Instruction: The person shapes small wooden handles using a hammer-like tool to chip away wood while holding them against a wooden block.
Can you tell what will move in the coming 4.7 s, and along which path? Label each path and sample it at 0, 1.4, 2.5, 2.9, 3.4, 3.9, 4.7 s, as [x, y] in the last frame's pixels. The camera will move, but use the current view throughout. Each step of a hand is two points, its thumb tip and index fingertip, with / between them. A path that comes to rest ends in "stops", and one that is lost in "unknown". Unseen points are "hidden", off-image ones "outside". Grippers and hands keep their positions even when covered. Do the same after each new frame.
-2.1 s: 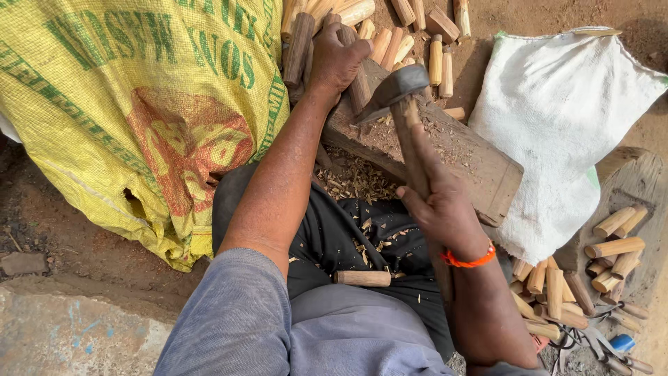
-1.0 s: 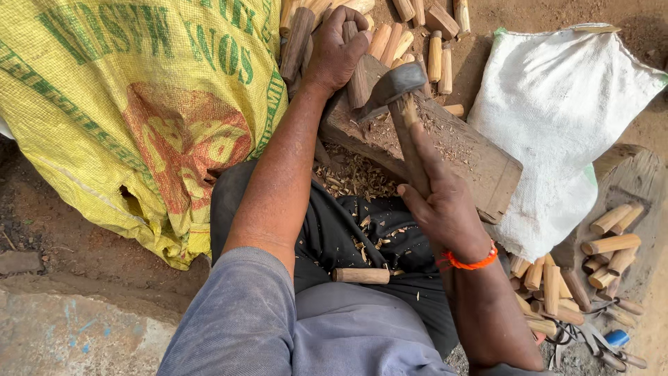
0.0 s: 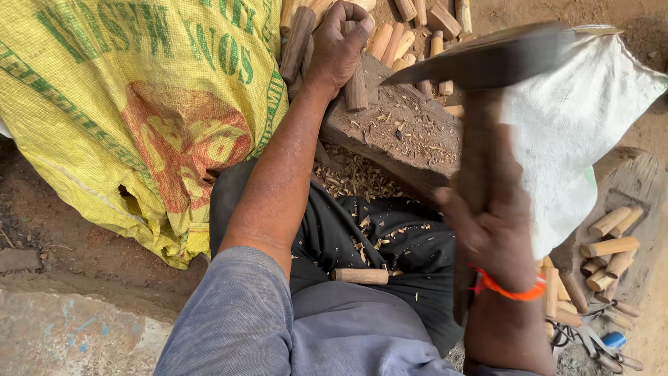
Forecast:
long-handled adze hammer: [478, 162] [548, 173] [560, 184] [487, 168] [482, 175] [487, 174] [444, 183]
left hand: [371, 23]/[366, 21] [375, 29]/[370, 11] [381, 21]/outside [378, 23]/outside [382, 29]/[379, 5] [380, 30]/[381, 27] [369, 28]/[374, 24]
right hand: [432, 193]/[481, 129] [469, 211]/[565, 154] [481, 215]/[605, 163] [459, 198]/[537, 134] [460, 207]/[528, 140] [459, 207]/[524, 143] [420, 203]/[457, 144]

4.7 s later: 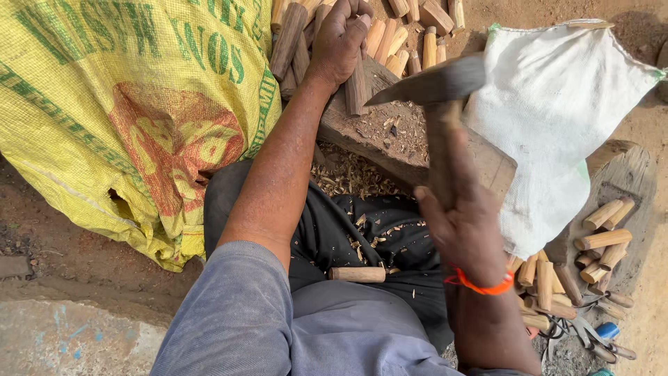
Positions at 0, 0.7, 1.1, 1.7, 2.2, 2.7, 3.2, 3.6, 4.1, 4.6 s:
long-handled adze hammer: [445, 172] [470, 215] [461, 240] [476, 243] [482, 247] stops
dark brown wooden handle: [355, 73] [335, 42] [326, 55] [359, 81] stops
thick brown wooden piece: hidden hidden hidden hidden hidden hidden hidden hidden [477, 267] [513, 310]
left hand: [366, 20]/[370, 16] [324, 30]/[303, 15] [315, 61]/[286, 44] [279, 175]/[251, 149] [261, 182]/[231, 154] outside/[564, 334] [580, 265]/[547, 217] [432, 280]/[429, 257] [407, 269]/[404, 248] [453, 319]/[449, 289]
right hand: [422, 194]/[457, 133] [432, 238]/[477, 201] [421, 242]/[462, 199] [436, 237]/[462, 206] [486, 233]/[468, 204] unknown

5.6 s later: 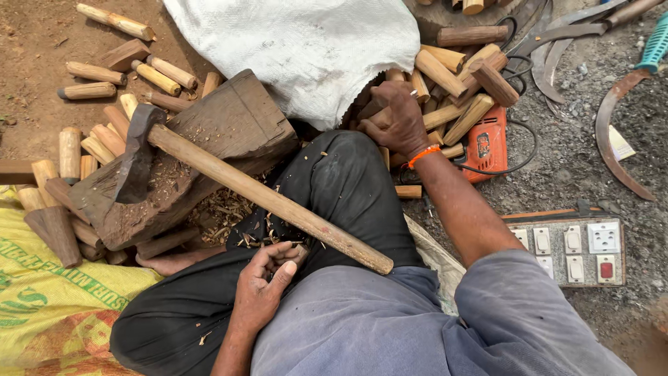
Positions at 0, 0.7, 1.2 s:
light brown wooden handle with ringed end: [292, 259] [310, 229] [324, 204]
grey-brown wooden handle: [378, 118] [350, 238] [301, 229]
reddish tan wooden handle: [394, 92] [380, 240] [362, 221]
left hand: [295, 262]/[291, 244] [362, 258]/[349, 194] [320, 238]/[314, 196]
right hand: [364, 120]/[376, 87] [366, 246]/[379, 160] [347, 210]/[337, 162]

